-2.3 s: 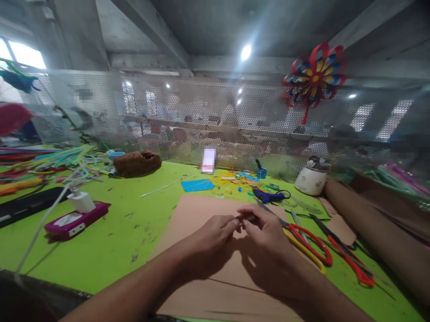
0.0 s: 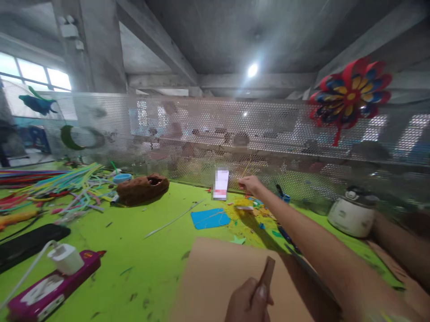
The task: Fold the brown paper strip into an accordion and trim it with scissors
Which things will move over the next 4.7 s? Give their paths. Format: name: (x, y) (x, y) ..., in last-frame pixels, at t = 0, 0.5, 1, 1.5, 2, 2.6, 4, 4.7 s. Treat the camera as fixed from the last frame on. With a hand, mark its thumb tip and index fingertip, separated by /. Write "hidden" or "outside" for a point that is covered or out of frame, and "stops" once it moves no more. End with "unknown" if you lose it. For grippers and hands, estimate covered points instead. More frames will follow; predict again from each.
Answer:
folded brown paper strip: (267, 274) (263, 263) (272, 276) (277, 275) (226, 237) (226, 216) hidden outside
thin yellow strip: (245, 171) (279, 245) hidden hidden hidden (271, 321) (271, 321) outside
right hand: (236, 181)/(236, 182) (288, 245)/(281, 246) outside (291, 310)/(280, 297) (291, 289)/(284, 294) (292, 266)/(291, 276) (280, 220)/(280, 222) (311, 268)/(294, 254)

